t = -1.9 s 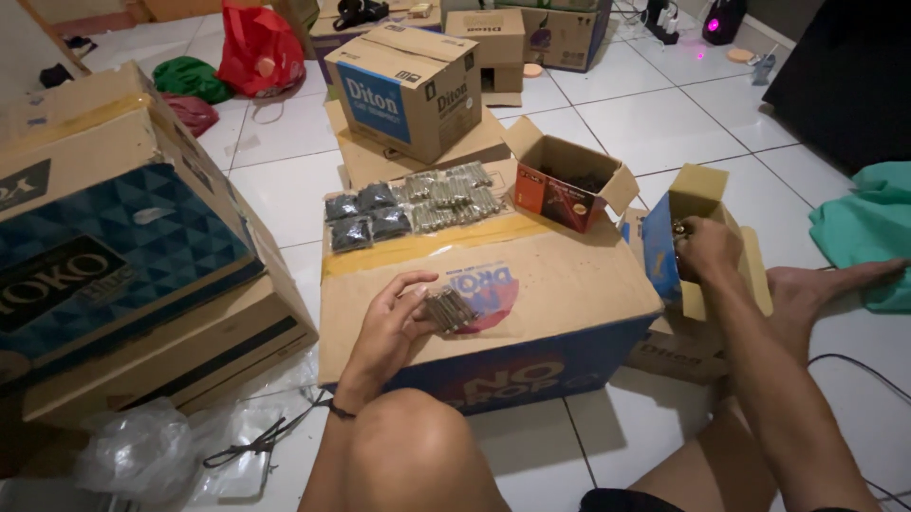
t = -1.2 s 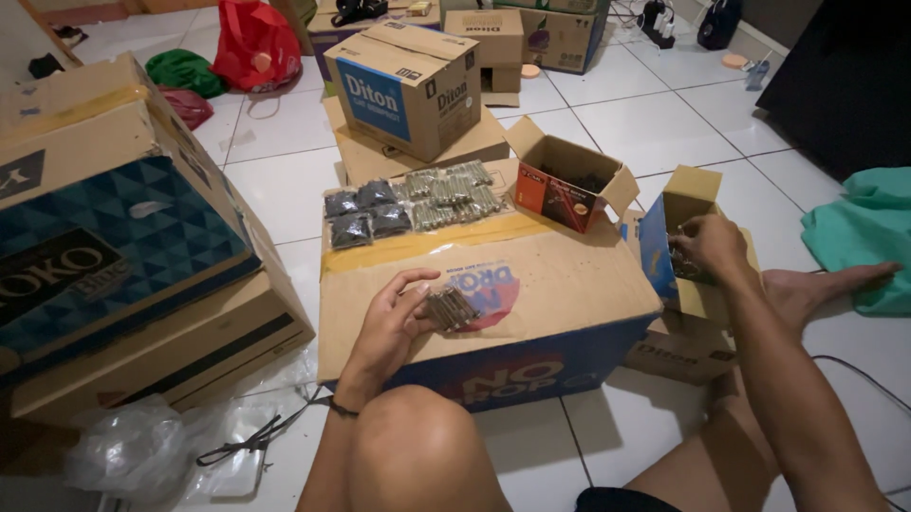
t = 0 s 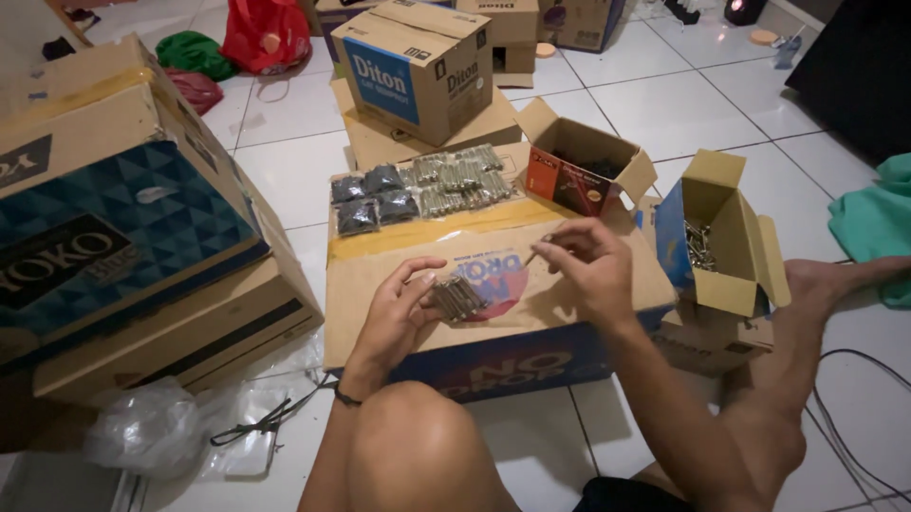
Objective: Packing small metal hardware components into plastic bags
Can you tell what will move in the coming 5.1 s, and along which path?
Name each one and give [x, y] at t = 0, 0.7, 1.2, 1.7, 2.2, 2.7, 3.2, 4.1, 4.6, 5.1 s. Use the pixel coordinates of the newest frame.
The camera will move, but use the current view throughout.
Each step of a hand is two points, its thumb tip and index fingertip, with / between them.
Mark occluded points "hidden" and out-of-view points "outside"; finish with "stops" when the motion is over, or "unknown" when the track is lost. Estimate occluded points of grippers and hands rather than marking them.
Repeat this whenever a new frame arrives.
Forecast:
silver bolt: hidden hidden hidden hidden hidden hidden hidden hidden [715, 227] [557, 243]
right hand: [537, 247]/[555, 230] [494, 300]/[470, 265] [654, 191]/[640, 201] [666, 265]/[663, 226] [665, 256]/[660, 229] [676, 242]/[689, 219] [695, 234]/[697, 229] [702, 235]/[711, 228] [710, 216]/[713, 208] [560, 231]/[569, 217]

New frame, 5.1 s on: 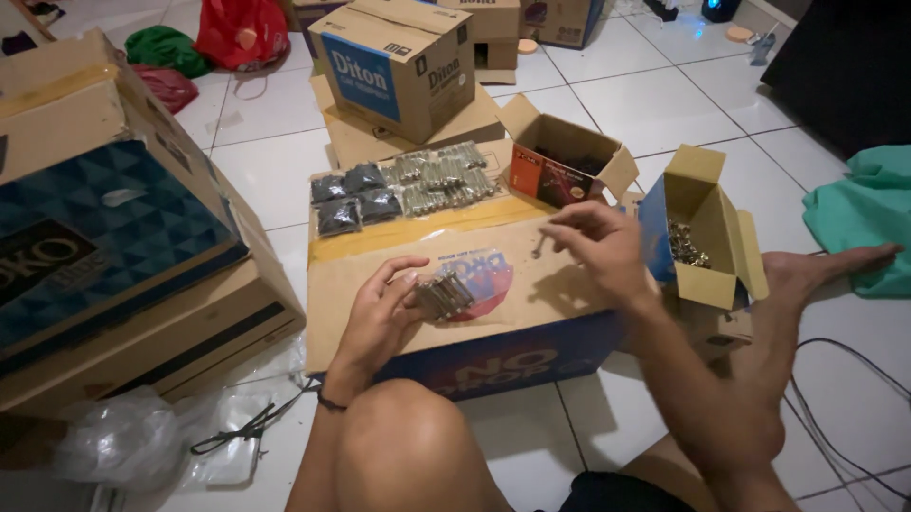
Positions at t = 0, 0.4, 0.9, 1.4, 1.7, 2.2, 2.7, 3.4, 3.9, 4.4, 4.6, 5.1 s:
clear plastic bag of silver bolts: [446, 294] [441, 296] [444, 295] [445, 300] [446, 309] [451, 311] [460, 321] [465, 320] [461, 318] [462, 323] [465, 328] [461, 331]
silver bolt: [539, 243] [494, 264] hidden hidden hidden hidden hidden hidden hidden hidden hidden hidden
left hand: [415, 278]/[424, 261] [414, 276]/[424, 260] [416, 276]/[425, 261] [440, 294]/[440, 269] [445, 294]/[443, 279] [447, 300]/[449, 277] [453, 317]/[455, 292] [458, 329]/[459, 299] [455, 315]/[452, 277] [456, 319]/[455, 285] [454, 323]/[457, 289] [457, 331]/[460, 292]
right hand: [543, 231]/[552, 217] [508, 255]/[501, 250] [473, 303]/[457, 273] [483, 307]/[475, 295] [476, 327]/[480, 311] [481, 316]/[483, 305] [488, 315]/[497, 299] [489, 308]/[498, 295] [500, 315]/[491, 300] [491, 318]/[485, 312] [494, 326]/[485, 323] [482, 328]/[471, 325]

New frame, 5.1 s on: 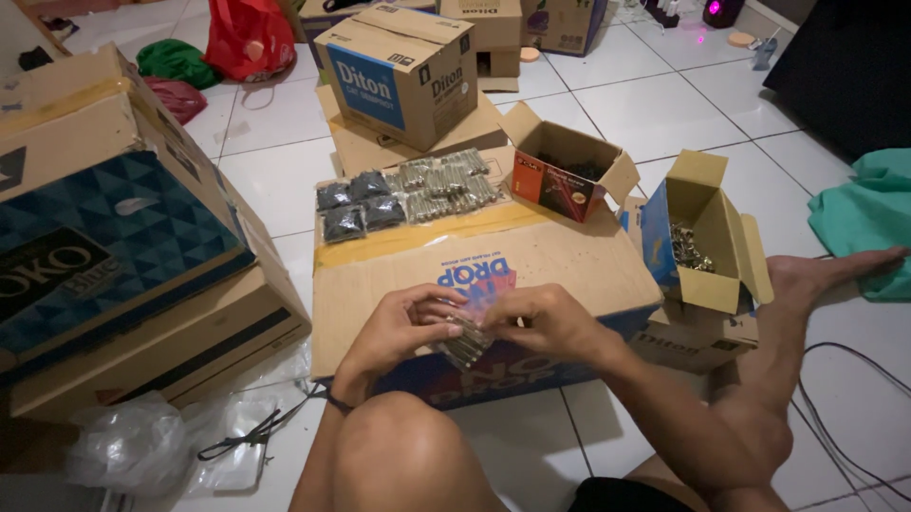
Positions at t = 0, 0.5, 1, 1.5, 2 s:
clear plastic bag of silver bolts: [467, 336] [462, 340] [455, 281] [454, 287] [471, 282]
left hand: [463, 336]/[466, 297] [459, 332]/[464, 303] [444, 274]/[439, 248] [451, 267]/[453, 245] [463, 259]/[473, 251]
right hand: [488, 333]/[477, 330] [572, 287]/[560, 284] [673, 267]/[666, 226] [658, 260]/[658, 246] [668, 251]/[670, 237]

